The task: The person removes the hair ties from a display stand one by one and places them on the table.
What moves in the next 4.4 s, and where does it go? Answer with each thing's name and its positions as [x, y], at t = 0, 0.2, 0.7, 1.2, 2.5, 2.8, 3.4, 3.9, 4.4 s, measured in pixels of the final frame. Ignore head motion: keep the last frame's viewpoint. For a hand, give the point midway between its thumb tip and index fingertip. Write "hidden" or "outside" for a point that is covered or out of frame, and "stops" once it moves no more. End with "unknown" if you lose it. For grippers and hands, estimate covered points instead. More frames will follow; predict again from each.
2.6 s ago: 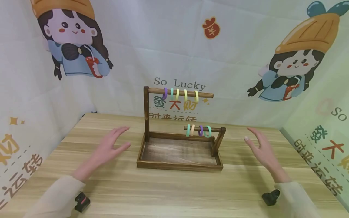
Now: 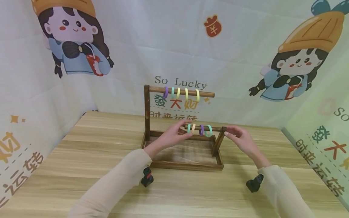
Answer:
mint green hair tie: [189, 128] [189, 128] [189, 127] [190, 126] [160, 140] [154, 148] [135, 165] [122, 169] [113, 171]
left hand: [187, 126] [187, 126] [186, 125] [186, 124] [159, 136] [154, 145] [139, 161] [127, 165] [119, 167]

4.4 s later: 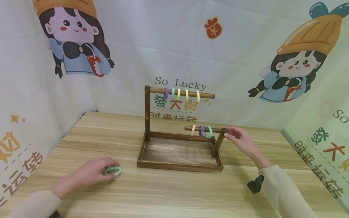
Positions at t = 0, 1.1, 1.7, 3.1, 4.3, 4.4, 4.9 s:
left hand: [118, 168] [126, 160] [150, 153] [176, 133] [188, 126] [189, 126] [191, 125]

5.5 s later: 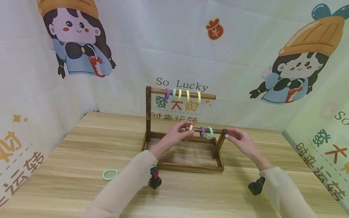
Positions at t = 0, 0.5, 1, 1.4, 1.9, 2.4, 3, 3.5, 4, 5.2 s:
peach hair tie: [191, 128] [181, 128] [170, 138] [162, 150] [150, 163] [139, 171] [132, 177] [129, 178] [132, 178] [132, 178]
left hand: [189, 126] [180, 125] [171, 135] [163, 146] [153, 160] [145, 167] [137, 173] [135, 173] [147, 168] [172, 140]

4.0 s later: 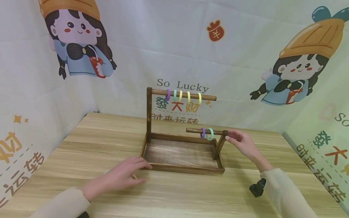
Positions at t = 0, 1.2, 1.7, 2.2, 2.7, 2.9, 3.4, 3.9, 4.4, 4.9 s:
purple hair tie: [203, 133] [203, 133] [203, 133] [203, 133] [203, 133] [203, 133] [203, 133] [204, 133] [202, 132] [196, 131]
left hand: [147, 169] [172, 141] [178, 132] [184, 128] [194, 126] [196, 128] [199, 130] [199, 132] [199, 131] [193, 130]

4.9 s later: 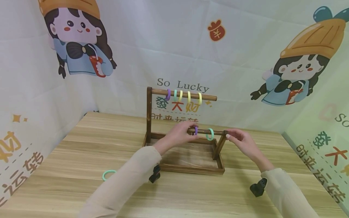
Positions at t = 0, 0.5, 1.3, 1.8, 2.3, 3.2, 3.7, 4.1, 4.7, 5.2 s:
purple hair tie: [196, 131] [188, 130] [176, 139] [171, 149] [170, 160] [157, 174] [153, 178] [152, 180] [150, 182] [150, 183]
left hand: [193, 130] [187, 130] [175, 138] [172, 147] [170, 156] [159, 170] [155, 174] [154, 177] [152, 179] [155, 174]

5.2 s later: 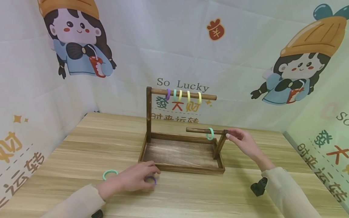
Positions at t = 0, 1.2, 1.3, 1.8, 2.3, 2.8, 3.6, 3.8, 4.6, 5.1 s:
left hand: [155, 174] [176, 152] [177, 150] [178, 145] [178, 138] [183, 130] [194, 126] [196, 126] [204, 128] [205, 130]

